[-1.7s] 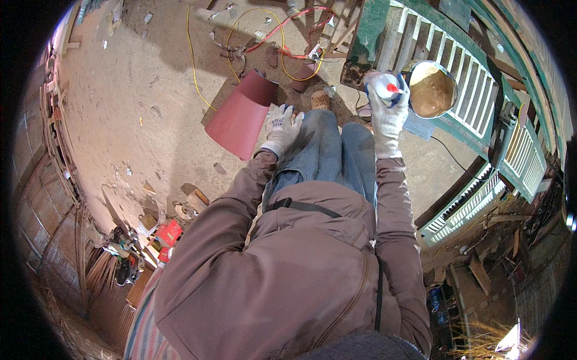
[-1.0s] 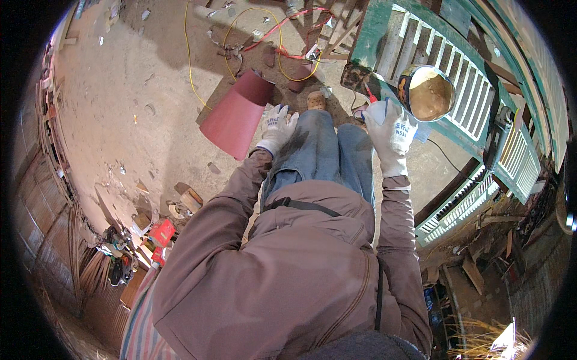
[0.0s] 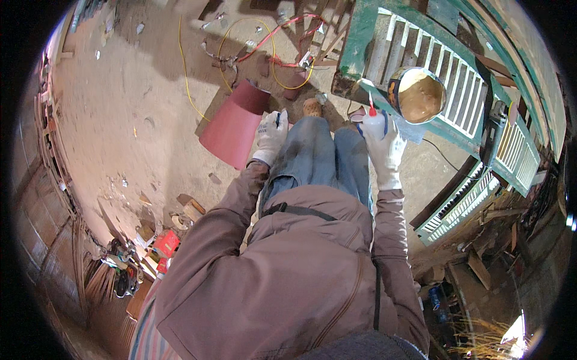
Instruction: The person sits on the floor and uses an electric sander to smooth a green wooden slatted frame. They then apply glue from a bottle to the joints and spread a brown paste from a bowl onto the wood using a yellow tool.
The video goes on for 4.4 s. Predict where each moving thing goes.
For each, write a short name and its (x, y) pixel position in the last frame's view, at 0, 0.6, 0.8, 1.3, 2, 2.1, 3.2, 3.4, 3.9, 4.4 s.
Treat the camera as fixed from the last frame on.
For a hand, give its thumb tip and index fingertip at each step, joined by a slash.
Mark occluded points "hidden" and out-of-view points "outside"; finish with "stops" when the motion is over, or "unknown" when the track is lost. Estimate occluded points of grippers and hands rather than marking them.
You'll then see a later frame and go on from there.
glue bottle with red nozzle: (375, 123) (404, 156) (416, 158) (438, 153) (394, 102) (395, 100) (396, 52) (387, 52) (382, 43) (382, 40)
left hand: (286, 112)/(281, 120) (410, 92)/(412, 83) (420, 99)/(419, 89) (402, 83)/(402, 81) (359, 32)/(361, 11) (361, 38)/(362, 9) (372, 46)/(368, 18) (367, 44)/(364, 14) (341, 58)/(343, 34) (304, 58)/(302, 41)
right hand: (359, 127)/(384, 113) (391, 158)/(413, 147) (403, 160)/(424, 149) (426, 154)/(447, 146) (375, 106)/(406, 94) (376, 103)/(407, 92) (381, 50)/(405, 46) (372, 52)/(398, 45) (370, 42)/(396, 40) (372, 40)/(398, 37)

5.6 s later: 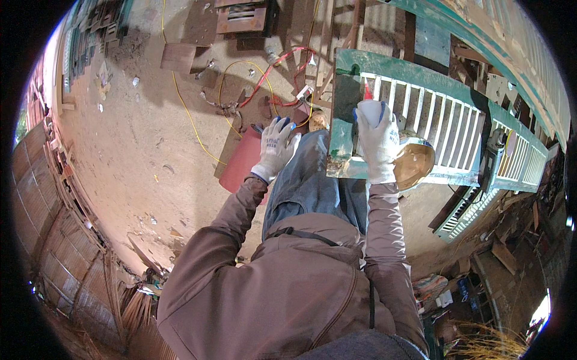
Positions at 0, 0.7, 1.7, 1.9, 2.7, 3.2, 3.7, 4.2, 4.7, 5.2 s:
glue bottle with red nozzle: (370, 110) (382, 85) (412, 167) (435, 223) (458, 243) (466, 237) (499, 222) (481, 227) (472, 230) (465, 239)
round bowl of brown filler: (413, 163) (413, 163) (413, 163) (406, 161) (454, 158) stops
electric disc sander: (494, 157) (494, 157) (494, 157) (494, 157) (494, 157) (486, 137) (455, 184) (361, 120) (388, 153) (388, 153)
left hand: (297, 137)/(292, 124) (297, 139)/(292, 126) (347, 114)/(348, 98) (380, 144)/(376, 117) (459, 172)/(466, 155) (484, 146)/(470, 133) (449, 193)/(442, 182) (371, 136)/(340, 121) (435, 141)/(437, 130) (438, 133)/(436, 126)
right hand: (357, 112)/(385, 105) (363, 87)/(393, 75) (397, 170)/(425, 157) (426, 222)/(445, 217) (453, 242)/(465, 237) (462, 237)/(471, 229) (495, 221)/(505, 217) (474, 227)/(487, 220) (465, 231)/(479, 224) (459, 237)/(471, 232)

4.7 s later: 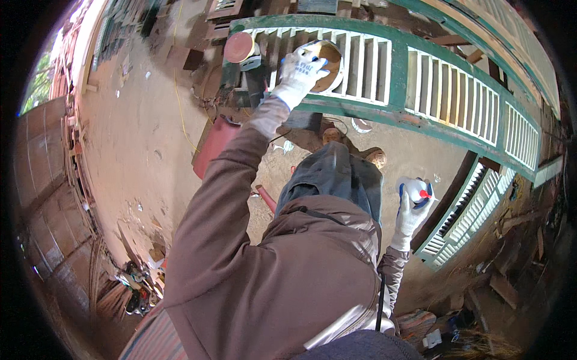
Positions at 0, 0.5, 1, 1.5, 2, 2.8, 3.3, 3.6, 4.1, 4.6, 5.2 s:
glue bottle with red nozzle: (417, 191) (411, 209) (410, 210) (415, 206) (413, 195) (411, 152) (405, 143) (401, 141) (397, 141) (395, 134) (403, 135)
left hand: (321, 71)/(321, 61) (326, 65)/(325, 61) (386, 109)/(389, 98) (391, 137)/(395, 106) (384, 145)/(393, 116) (380, 139)/(385, 109) (358, 152)/(371, 134) (322, 75)/(319, 66) (316, 77)/(318, 72) (320, 72)/(317, 69) (322, 71)/(316, 67)
right hand: (403, 190)/(427, 182) (399, 203)/(422, 201) (399, 205)/(420, 205) (405, 201)/(425, 201) (401, 193)/(424, 189) (399, 151)/(419, 148) (393, 144)/(415, 138) (390, 142)/(411, 135) (388, 142)/(408, 136) (385, 136)/(405, 130) (394, 134)/(414, 135)

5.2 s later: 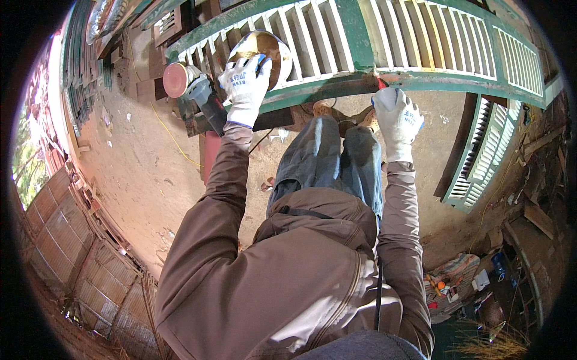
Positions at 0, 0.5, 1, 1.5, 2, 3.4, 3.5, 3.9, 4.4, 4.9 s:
glue bottle with red nozzle: (386, 97) (381, 97) (370, 84) (413, 112) (465, 105) (531, 149) (531, 146) (530, 128) (538, 123) (541, 136)
round bowl of brown filler: (264, 58) (264, 58) (264, 58) (264, 58) (251, 67) (514, 69) (515, 69) (515, 64) stops
left hand: (268, 62)/(261, 60) (269, 71)/(264, 55) (269, 69)/(270, 65) (268, 60)/(257, 58) (225, 69)/(213, 76) (496, 57)/(494, 46) (498, 59)/(496, 47) (494, 54)/(489, 43) (508, 53)/(504, 48) (536, 96)/(537, 92)
right hand: (375, 100)/(398, 93) (369, 100)/(392, 84) (353, 87)/(377, 69) (396, 110)/(417, 99) (454, 104)/(470, 96) (528, 145)/(532, 145) (528, 143)/(532, 142) (527, 125)/(531, 122) (537, 121)/(537, 117) (540, 134)/(541, 132)

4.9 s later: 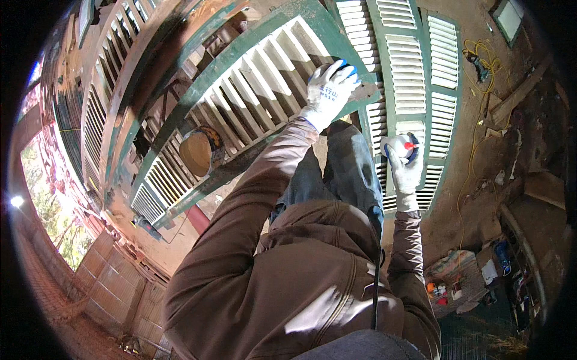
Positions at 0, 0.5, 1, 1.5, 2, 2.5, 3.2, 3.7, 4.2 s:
glue bottle with red nozzle: (401, 147) (392, 142) (407, 136) (380, 111) (382, 110) (397, 106) (366, 94) (386, 99) (388, 94)
left hand: (351, 88)/(353, 78) (376, 109)/(363, 73) (373, 110)/(365, 73) (333, 166)/(338, 144) (320, 157)/(322, 140) (273, 144)/(264, 129) (211, 151)/(203, 143) (209, 145)/(202, 145) (209, 115)/(208, 114)
right hand: (389, 148)/(408, 136) (379, 145)/(398, 133) (391, 138)/(413, 125) (370, 119)/(392, 100) (371, 115)/(393, 96) (389, 110)/(408, 99) (353, 102)/(375, 79) (371, 107)/(393, 85) (373, 102)/(395, 79)

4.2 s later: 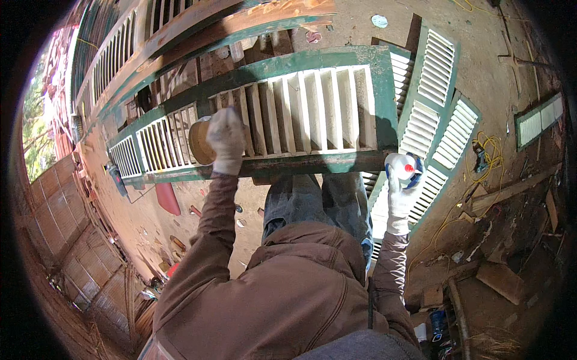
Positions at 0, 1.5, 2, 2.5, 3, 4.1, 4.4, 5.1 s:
glue bottle with red nozzle: (403, 167) (189, 164) (184, 154) (86, 90) (109, 60) stops
round bowl of brown filler: (204, 140) (200, 149) (201, 144) (96, 83) (119, 56) (115, 61) stops
left hand: (238, 111)/(236, 109) (215, 165)/(198, 160) (205, 150)/(198, 138) (109, 92)/(109, 88) (133, 62)/(136, 61) (201, 185)/(205, 180) (225, 236)/(227, 234) (217, 265)/(220, 263)
right hand: (389, 169)/(415, 157) (221, 149)/(225, 124) (223, 160)/(218, 137) (302, 246)/(305, 248) (269, 241)/(269, 242) (302, 250)/(303, 250) (354, 234)/(353, 236) (239, 218)/(243, 212)

